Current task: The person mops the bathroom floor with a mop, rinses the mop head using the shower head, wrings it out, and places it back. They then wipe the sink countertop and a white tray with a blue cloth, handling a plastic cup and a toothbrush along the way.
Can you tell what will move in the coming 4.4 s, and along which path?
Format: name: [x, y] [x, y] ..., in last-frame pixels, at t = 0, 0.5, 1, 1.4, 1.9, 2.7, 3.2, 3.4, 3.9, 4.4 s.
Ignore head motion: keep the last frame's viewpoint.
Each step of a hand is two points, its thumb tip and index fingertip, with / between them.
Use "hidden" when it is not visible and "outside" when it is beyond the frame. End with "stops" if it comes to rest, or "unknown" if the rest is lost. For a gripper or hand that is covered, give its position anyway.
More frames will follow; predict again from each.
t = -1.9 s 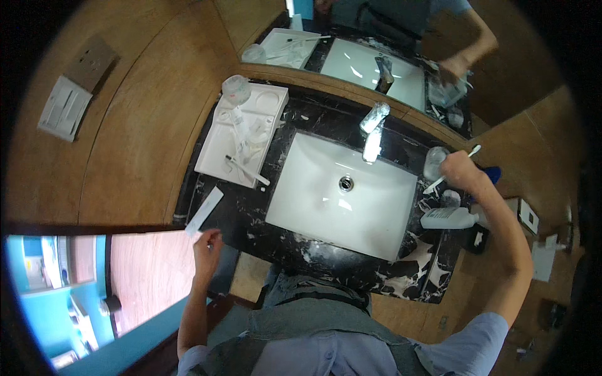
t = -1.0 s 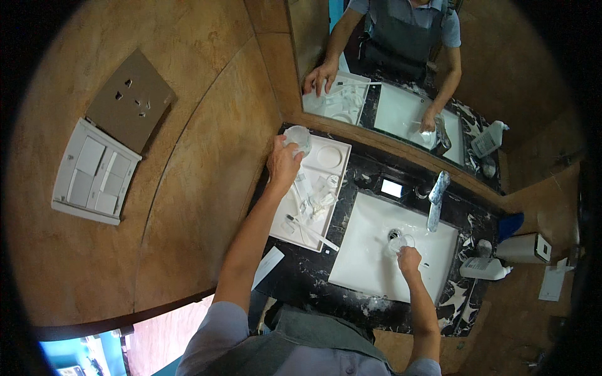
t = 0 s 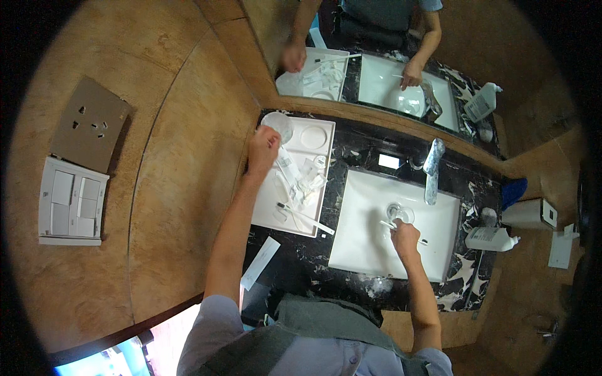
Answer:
clear glass cup: [277, 128] [281, 124] [287, 155] [301, 167] [303, 164] [346, 160] [352, 209] [362, 231] [429, 264] [460, 297]
clear plastic cup wrapper: [277, 126] [283, 123] [289, 155] [301, 167] [301, 163] [338, 162] [351, 199] [366, 224] [434, 261] [463, 296]
white toothbrush: [403, 231] [376, 216] [347, 172] [334, 172] hidden hidden hidden hidden hidden [468, 254]
left hand: [277, 141]/[278, 135] [291, 133]/[277, 110] [275, 159]/[271, 141] [295, 173]/[287, 153] [278, 149]/[275, 148] [339, 205]/[340, 190] [357, 245]/[357, 184] [373, 265]/[375, 209] [432, 297]/[452, 254] [445, 317]/[481, 304]
right hand: [393, 229]/[395, 222] [359, 211]/[361, 207] [326, 176]/[332, 153] [315, 167]/[315, 161] [323, 163]/[314, 163] [360, 176]/[338, 159] [367, 200]/[337, 185] [375, 216]/[339, 197] [395, 251]/[388, 230] [453, 279]/[438, 259]

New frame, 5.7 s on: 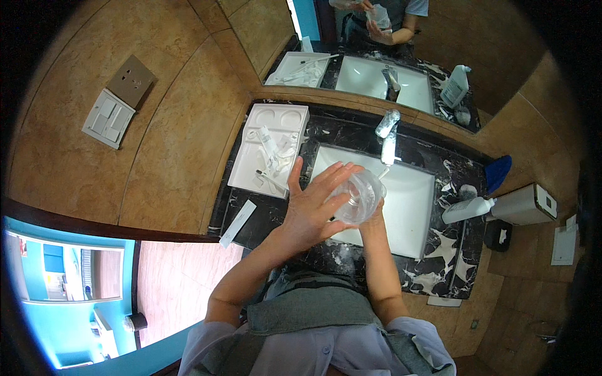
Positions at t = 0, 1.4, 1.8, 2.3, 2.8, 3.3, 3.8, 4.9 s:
clear glass cup: [356, 196] [349, 186] [359, 192] stops
clear plastic cup wrapper: [359, 196] [396, 235] [371, 224] [298, 206] [256, 209] [271, 198] [254, 214] [249, 227]
white toothbrush: [385, 172] [422, 251] [403, 245] [312, 209] [241, 181] [261, 166] [248, 180] [238, 181]
white toothbrush with dark bristles: [272, 180] [272, 180] [272, 180] [272, 180] [272, 179] [285, 188] [266, 216] [261, 227]
torn white toiletry wrappers: [273, 151] [273, 151] [273, 151] [273, 151] [273, 151] [273, 148] [248, 155] [229, 178]
left hand: [342, 216]/[344, 204] [353, 194]/[351, 197] [364, 203]/[364, 197] [308, 210]/[296, 184] [248, 183]/[254, 180] [268, 164]/[274, 166] [257, 176]/[258, 180] [249, 190]/[252, 193]
right hand: [377, 197]/[352, 170] [414, 235]/[417, 240] [390, 231]/[390, 234] [291, 189]/[299, 201] [273, 179]/[286, 154] [273, 171]/[277, 167] [284, 156]/[289, 153] [253, 171]/[254, 162]

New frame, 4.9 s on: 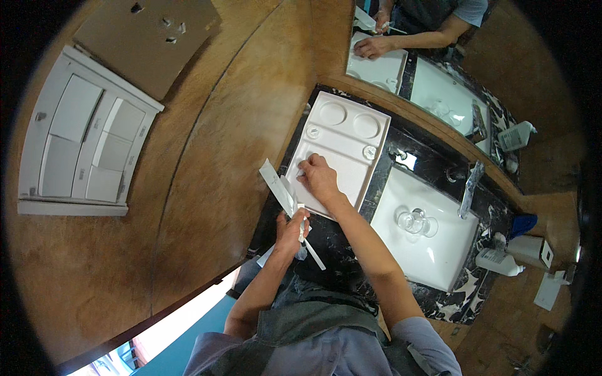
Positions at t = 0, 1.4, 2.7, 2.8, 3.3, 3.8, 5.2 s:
clear plastic cup wrapper: [300, 252] [298, 304] hidden hidden hidden hidden hidden
white toothbrush with dark bristles: [311, 249] [310, 297] [355, 319] [365, 324] [414, 340] [436, 339] [488, 319]
long white paper packet: [266, 256] [284, 243] [377, 260] [393, 273] [438, 294] [420, 301] [497, 295]
torn white toiletry wrappers: [277, 187] [283, 246] [388, 284] [398, 295] [443, 319] [449, 319] [496, 311]
left hand: [304, 207]/[304, 209] [300, 256]/[302, 255] [385, 296]/[381, 295] [399, 303]/[395, 303] [445, 313]/[444, 308] [449, 316]/[446, 313] [500, 303]/[497, 305]
right hand: [305, 177]/[307, 167] [354, 227]/[358, 220] [379, 311]/[379, 309] [391, 318]/[391, 316] [491, 295]/[492, 291] [486, 226]/[485, 221] [494, 310]/[493, 305]

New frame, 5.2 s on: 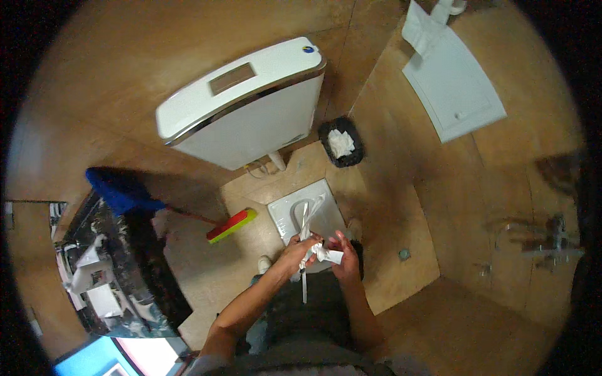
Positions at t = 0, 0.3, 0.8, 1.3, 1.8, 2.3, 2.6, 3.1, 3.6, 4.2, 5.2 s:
white toothbrush with dark bristles: [304, 283] [336, 199] [343, 157] hidden hidden hidden hidden hidden hidden hidden hidden
long white paper packet: [307, 224] [335, 166] hidden hidden hidden hidden hidden hidden hidden hidden hidden
torn white toiletry wrappers: [324, 253] [348, 185] [349, 142] hidden hidden hidden hidden hidden hidden hidden hidden
black trash bag: [340, 143] [340, 143] [340, 143] [344, 149] [357, 135] [355, 238] [272, 299] outside outside [129, 373] [113, 362]
left hand: [318, 236]/[319, 241] [344, 174]/[345, 177] [346, 140]/[336, 138] [322, 159]/[324, 157] [307, 179]/[311, 183] [315, 241]/[311, 240] [255, 335]/[250, 334] outside outside [122, 371]/[121, 371] [101, 364]/[101, 361]
right hand: [339, 243]/[334, 237] [370, 230]/[368, 232] [357, 188]/[357, 188] [358, 172]/[358, 172] [375, 156]/[377, 158] [403, 228]/[390, 210] [329, 256]/[329, 255] [171, 359]/[170, 354] [136, 356]/[131, 356] [122, 375]/outside [96, 359]/[98, 358]

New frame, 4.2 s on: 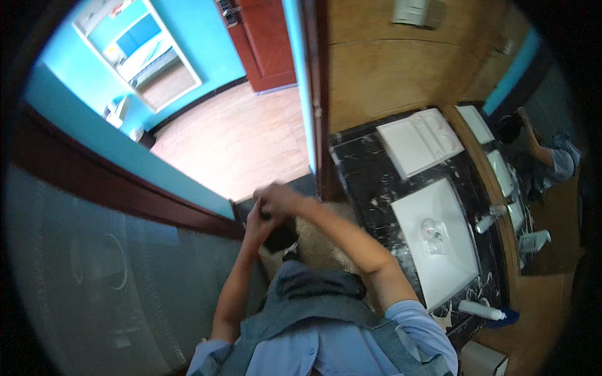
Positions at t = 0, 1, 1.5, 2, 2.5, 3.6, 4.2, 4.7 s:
black trash bag: [279, 231] [258, 151] [236, 105] [246, 111] [280, 126] hidden hidden hidden
left hand: [279, 213]/[267, 197] [252, 120]/[260, 121] [241, 113]/[248, 103] [235, 103]/[239, 98] [293, 104]/[292, 107] [305, 176]/[303, 177] [294, 211]/[290, 215] [291, 253]/[290, 248]
right hand: [266, 207]/[258, 202] [269, 118]/[270, 123] [249, 87]/[249, 90] [257, 103]/[257, 101] [292, 165]/[300, 165] [466, 342]/[465, 341] [497, 320]/[494, 330] [522, 326]/[519, 330]

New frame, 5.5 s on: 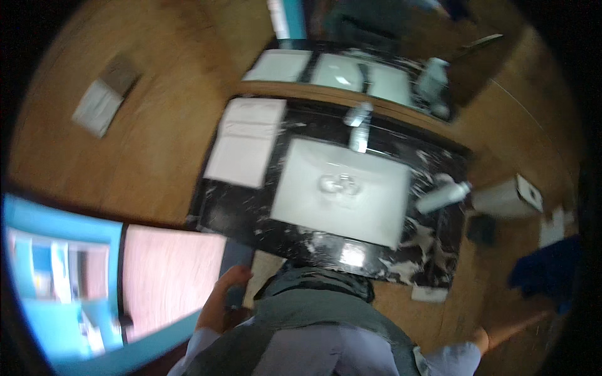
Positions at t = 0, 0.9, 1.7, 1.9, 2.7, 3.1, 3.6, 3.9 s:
blue cloth: hidden [329, 243] [234, 118] [243, 110] [188, 231] [253, 217] [242, 155] [237, 166]
left hand: [250, 275]/[248, 277] [236, 244]/[239, 241] [150, 239]/[126, 230] [153, 238]/[131, 227] [144, 245]/[129, 235] [198, 206]/[201, 203] [223, 176]/[228, 182] [223, 177]/[228, 179]

